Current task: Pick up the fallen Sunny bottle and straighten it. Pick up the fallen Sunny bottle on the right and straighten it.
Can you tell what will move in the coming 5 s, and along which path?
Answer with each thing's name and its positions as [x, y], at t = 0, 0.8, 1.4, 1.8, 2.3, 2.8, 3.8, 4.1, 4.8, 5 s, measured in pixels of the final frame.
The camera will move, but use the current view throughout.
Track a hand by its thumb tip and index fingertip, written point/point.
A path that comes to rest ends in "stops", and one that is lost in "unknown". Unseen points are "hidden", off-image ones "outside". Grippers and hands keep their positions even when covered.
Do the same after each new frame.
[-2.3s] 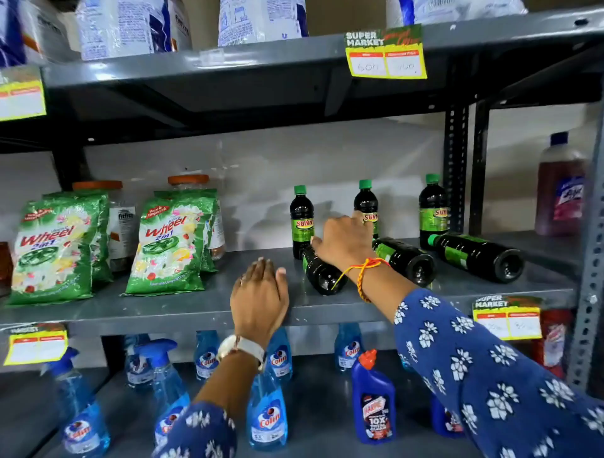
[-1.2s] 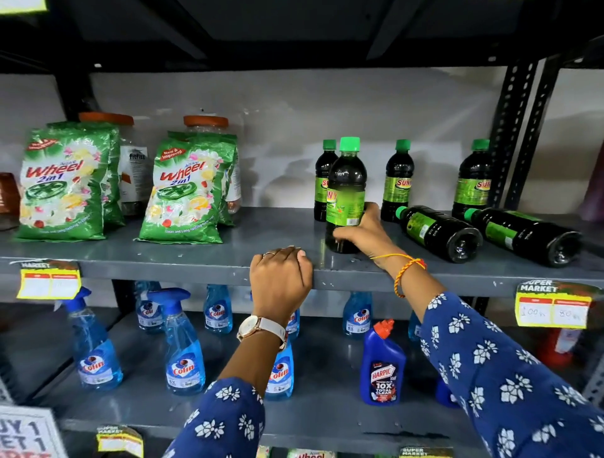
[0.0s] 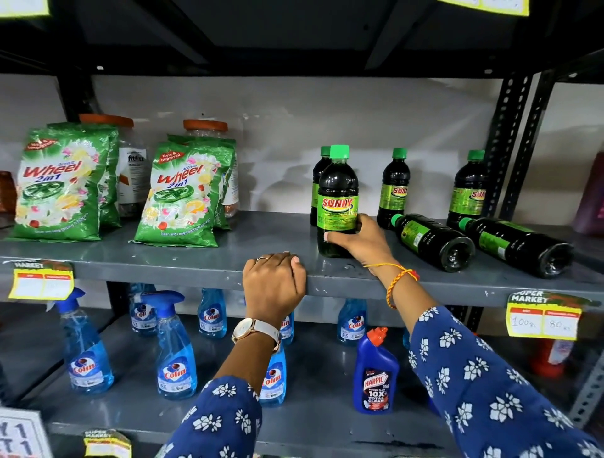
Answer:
dark Sunny bottle with green cap: [432, 242] [432, 242] [432, 242] [419, 229] [444, 207] [443, 208] [435, 209] [436, 209] [453, 216] [454, 215]
left hand: [291, 258]/[291, 269] [290, 259]/[289, 279] [395, 263]/[390, 260] [400, 265]/[392, 276] stops
right hand: [324, 235]/[337, 221] [328, 248]/[340, 229] [436, 202]/[433, 210] [428, 235]/[428, 225] [428, 217]/[446, 208] [419, 241]/[447, 219] [421, 238]/[442, 216] [419, 240]/[441, 220] [434, 251]/[454, 227] [435, 251]/[455, 230]

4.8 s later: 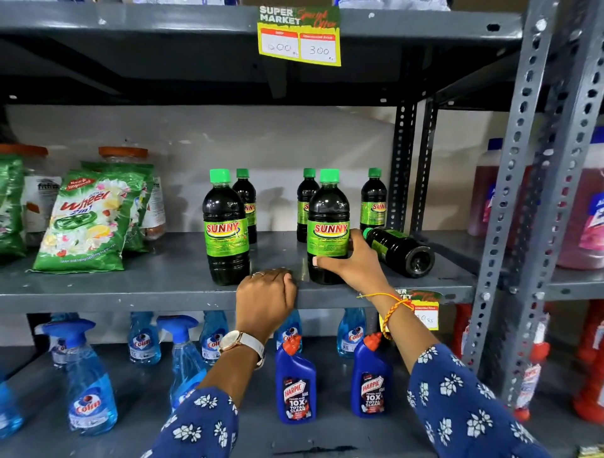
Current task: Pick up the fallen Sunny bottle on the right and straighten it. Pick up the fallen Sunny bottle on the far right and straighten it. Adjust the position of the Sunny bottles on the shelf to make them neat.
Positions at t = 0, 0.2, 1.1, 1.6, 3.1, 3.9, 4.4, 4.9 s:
dark Sunny bottle with green cap: [398, 250] [398, 250] [396, 223] [402, 220] [404, 222] [413, 226] stops
left hand: [285, 275]/[285, 285] [284, 276]/[285, 284] [391, 277]/[384, 282] [388, 276]/[384, 285] [387, 279]/[383, 285] [351, 265]/[347, 246] [253, 268]/[212, 261] [250, 270]/[218, 264]
right hand: [314, 260]/[333, 238] [313, 260]/[334, 240] [385, 225]/[396, 219] [379, 240]/[400, 226] [392, 246]/[399, 228] [423, 237]/[458, 210] [304, 273]/[326, 244] [311, 277]/[325, 252]

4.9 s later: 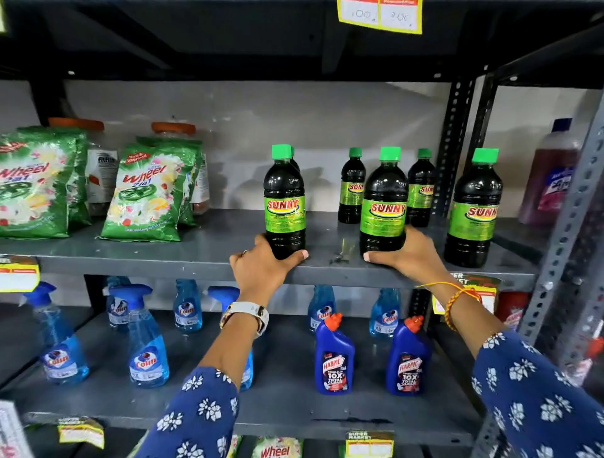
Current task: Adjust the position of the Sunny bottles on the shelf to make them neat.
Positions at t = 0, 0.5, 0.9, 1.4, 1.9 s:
left hand: [304, 247]/[271, 240] [305, 247]/[271, 241] [304, 248]/[269, 241] [382, 242]/[330, 203] [405, 254]/[360, 243]
right hand: [365, 256]/[377, 234] [365, 258]/[379, 235] [366, 258]/[381, 233] [465, 215]/[512, 199] [455, 252]/[455, 233]

